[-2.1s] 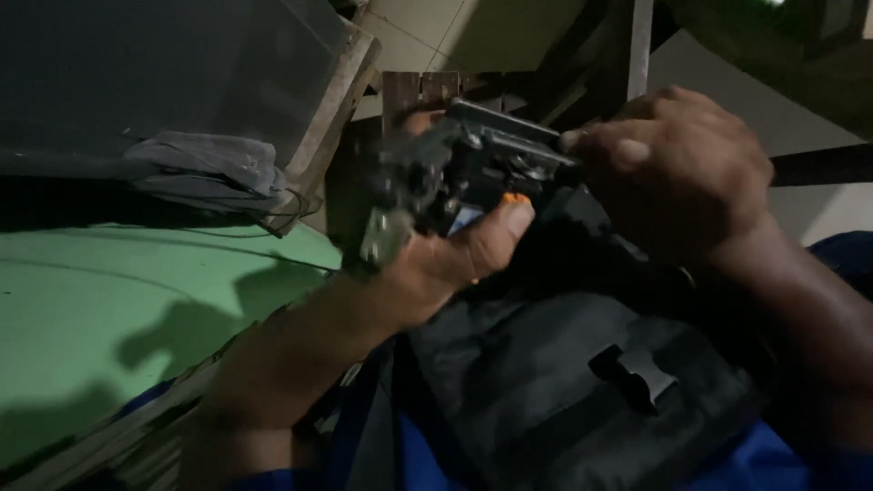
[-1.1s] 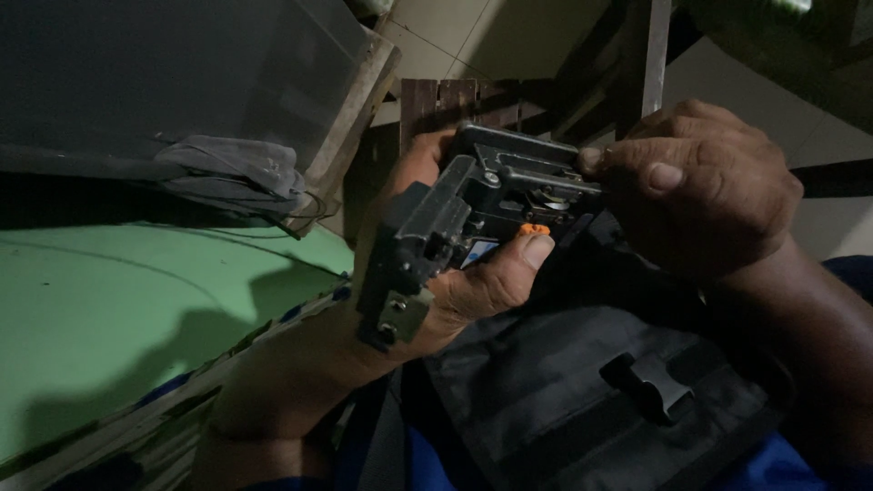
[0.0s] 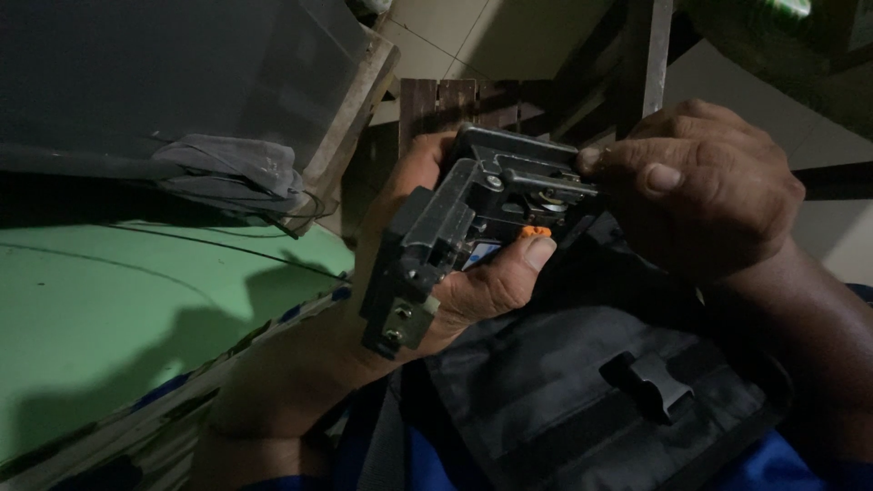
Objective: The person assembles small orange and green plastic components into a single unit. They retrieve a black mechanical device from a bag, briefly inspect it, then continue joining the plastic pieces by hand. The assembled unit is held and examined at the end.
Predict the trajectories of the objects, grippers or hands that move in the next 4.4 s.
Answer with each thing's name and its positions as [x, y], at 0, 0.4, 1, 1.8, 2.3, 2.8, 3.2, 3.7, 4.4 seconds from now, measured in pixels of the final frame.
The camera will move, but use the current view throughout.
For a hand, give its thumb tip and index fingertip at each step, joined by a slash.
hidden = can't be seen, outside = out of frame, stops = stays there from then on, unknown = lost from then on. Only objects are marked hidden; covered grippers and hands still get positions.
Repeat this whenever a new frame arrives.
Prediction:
black metal fiber cleaver: [475, 215] [484, 200] [487, 179] [484, 164] [488, 180] [521, 175] [537, 172] [646, 181] [643, 288]
orange plastic fiber holder: [536, 233] [541, 216] [519, 203] [514, 202] [511, 201] [504, 247] [507, 226] [479, 149] [521, 146]
left hand: [548, 244]/[502, 179] [547, 228]/[499, 144] [527, 233]/[542, 220] [516, 198]/[489, 125] [515, 211]/[518, 187] [524, 211]/[545, 214] [521, 230]/[509, 214] [480, 148]/[489, 149] [532, 202]/[534, 175]
right hand: [605, 174]/[655, 159] [570, 210]/[568, 205] [595, 194]/[607, 176] [516, 174]/[531, 146] [842, 65]/outside [608, 277]/[558, 82] [583, 251]/[566, 114] [709, 186]/[664, 133] [677, 294]/[616, 244]

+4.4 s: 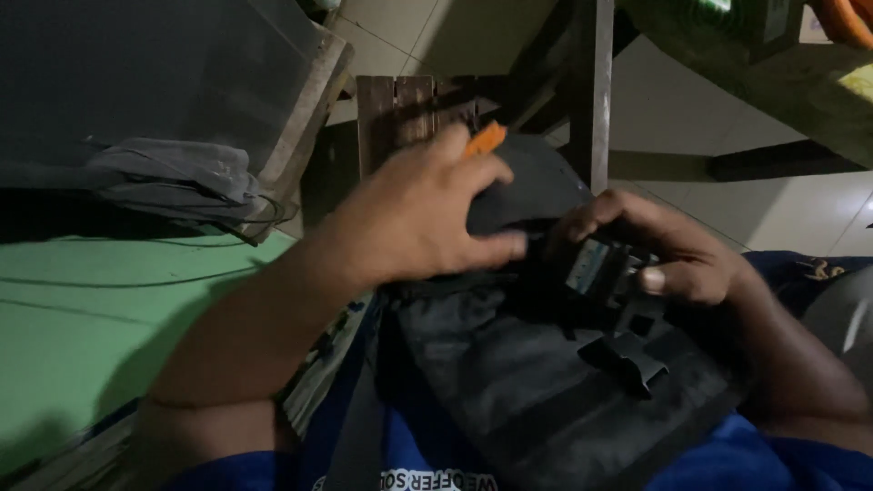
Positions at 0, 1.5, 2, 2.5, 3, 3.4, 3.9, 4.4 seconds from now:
orange plastic fiber holder: [483, 142] [526, 153] [545, 132] [549, 136] [599, 109] hidden hidden hidden
thin black cable with orange tip: hidden hidden [498, 150] [509, 149] [531, 111] [492, 100] [514, 108] [553, 28]
left hand: [497, 197]/[497, 170] [512, 183]/[522, 102] [498, 170]/[484, 149] [502, 165]/[495, 147] [483, 162]/[472, 153] [468, 143]/[469, 140] [480, 153]/[490, 149] [475, 28]/[471, 44]
right hand: [638, 279]/[580, 234] [530, 194]/[514, 138] [552, 155]/[547, 108] [540, 160]/[538, 117] [588, 138]/[584, 99] [558, 265]/[520, 234] [532, 164]/[524, 138] [558, 78]/[534, 81]

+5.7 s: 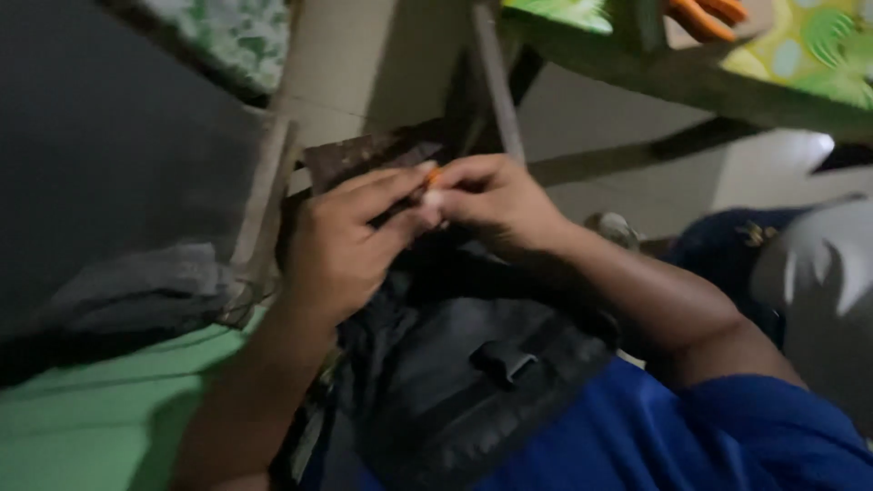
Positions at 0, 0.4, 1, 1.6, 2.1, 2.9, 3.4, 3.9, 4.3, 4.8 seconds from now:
thin black cable with orange tip: [432, 177] [442, 220] [337, 180] [296, 207] [347, 237] [266, 266] [248, 254] [254, 239] [237, 254] [227, 265]
green and orange fiber connector: hidden hidden hidden [338, 227] [346, 289] [154, 265] [184, 266] [82, 288] [88, 323] [96, 325]
left hand: [428, 208]/[423, 168] [437, 228]/[437, 210] [336, 213]/[343, 200] [324, 251]/[332, 223] [327, 289]/[346, 266] [138, 289]/[108, 253] [201, 289]/[154, 253] [87, 330]/outside [102, 358]/outside [105, 363]/[10, 333]
right hand: [438, 197]/[428, 197] [643, 44]/[649, 51] unknown

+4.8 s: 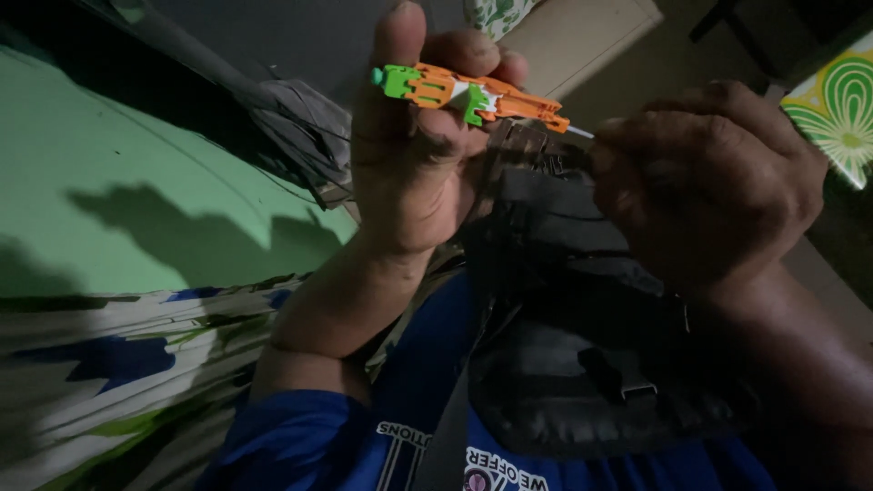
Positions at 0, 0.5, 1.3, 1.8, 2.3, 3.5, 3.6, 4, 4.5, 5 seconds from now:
green and orange fiber connector: [461, 95] [472, 100] [481, 104] [481, 108] [479, 96] [501, 101] [499, 99] [500, 101] [507, 109] [510, 117]
left hand: [434, 132]/[413, 55] [443, 135]/[427, 50] [452, 145]/[436, 55] [452, 143]/[441, 56] [448, 125]/[440, 46] [471, 134]/[465, 50] [470, 133]/[465, 50] [474, 136]/[468, 58] [484, 145]/[481, 72] [487, 151]/[487, 76]
right hand: [617, 148]/[632, 133] [612, 139]/[628, 136] [610, 146]/[625, 134] [606, 145]/[620, 136] [613, 143]/[624, 135] [611, 144]/[631, 133] [609, 143]/[629, 133] [607, 149]/[628, 136] [595, 153]/[629, 143] [592, 156]/[630, 142]

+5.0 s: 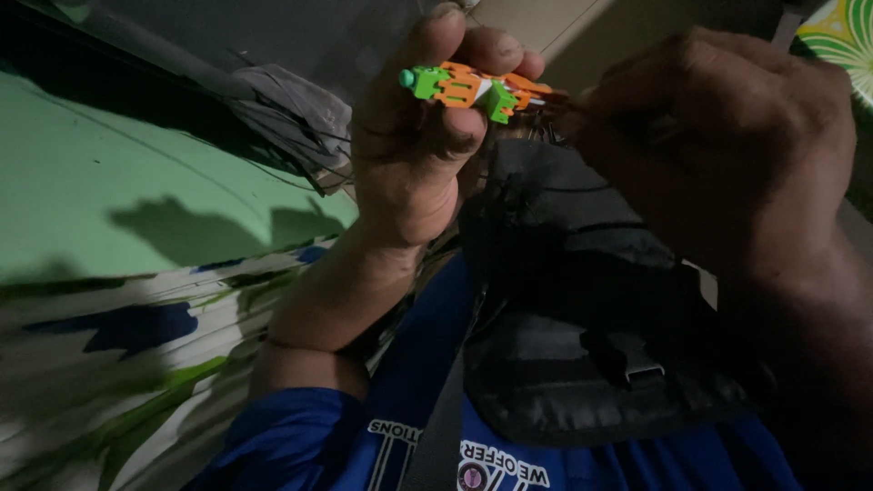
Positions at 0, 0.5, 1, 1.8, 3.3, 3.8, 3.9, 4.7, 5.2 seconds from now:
green and orange fiber connector: [477, 90] [477, 90] [482, 89] [483, 97] [477, 86] [490, 95] [492, 93] [521, 102] [521, 81]
left hand: [457, 131]/[445, 46] [457, 133]/[455, 55] [463, 131]/[467, 76] [471, 136]/[478, 86] [448, 108]/[465, 54] [465, 114]/[494, 65] [465, 113]/[494, 65] [502, 114]/[523, 72] [511, 107]/[515, 69]
right hand: [577, 125]/[617, 106] [571, 127]/[614, 105] [586, 120]/[606, 88] [563, 124]/[576, 95] [537, 170]/[600, 67] [528, 150]/[543, 100] [535, 150]/[546, 102] [554, 162]/[557, 118] [568, 104]/[550, 86]

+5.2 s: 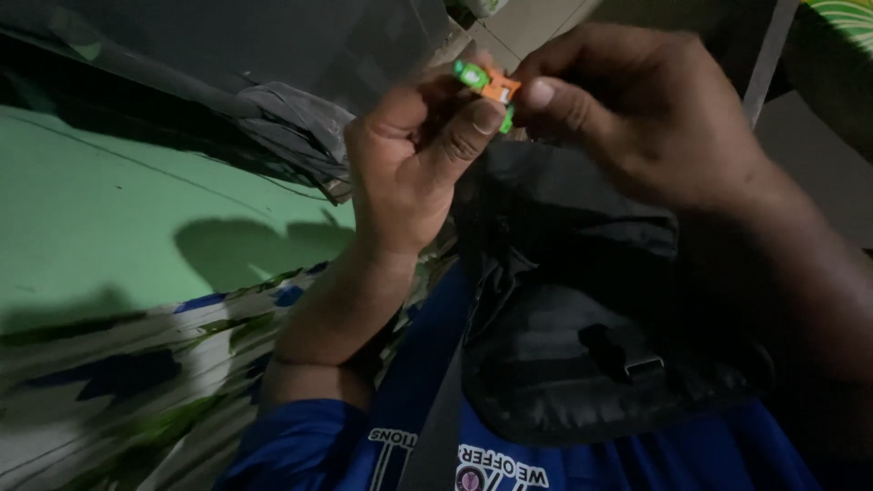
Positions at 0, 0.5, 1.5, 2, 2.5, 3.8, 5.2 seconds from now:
thin black cable with orange tip: hidden hidden hidden hidden [516, 103] [532, 206] [530, 205]
green and orange fiber connector: [488, 89] [487, 76] [468, 91] [490, 76] [478, 76] [497, 77] [504, 111]
left hand: [482, 115]/[484, 77] [482, 102]/[484, 76] [455, 87]/[448, 49] [442, 83]/[463, 72] [457, 99]/[475, 74] [490, 95]/[503, 87] [477, 89]/[500, 80]
right hand: [532, 108]/[518, 90] [522, 96]/[529, 64] [519, 121]/[523, 81] [537, 116]/[545, 83] [534, 110]/[539, 77] [537, 114]/[505, 133] [528, 90]/[512, 106]

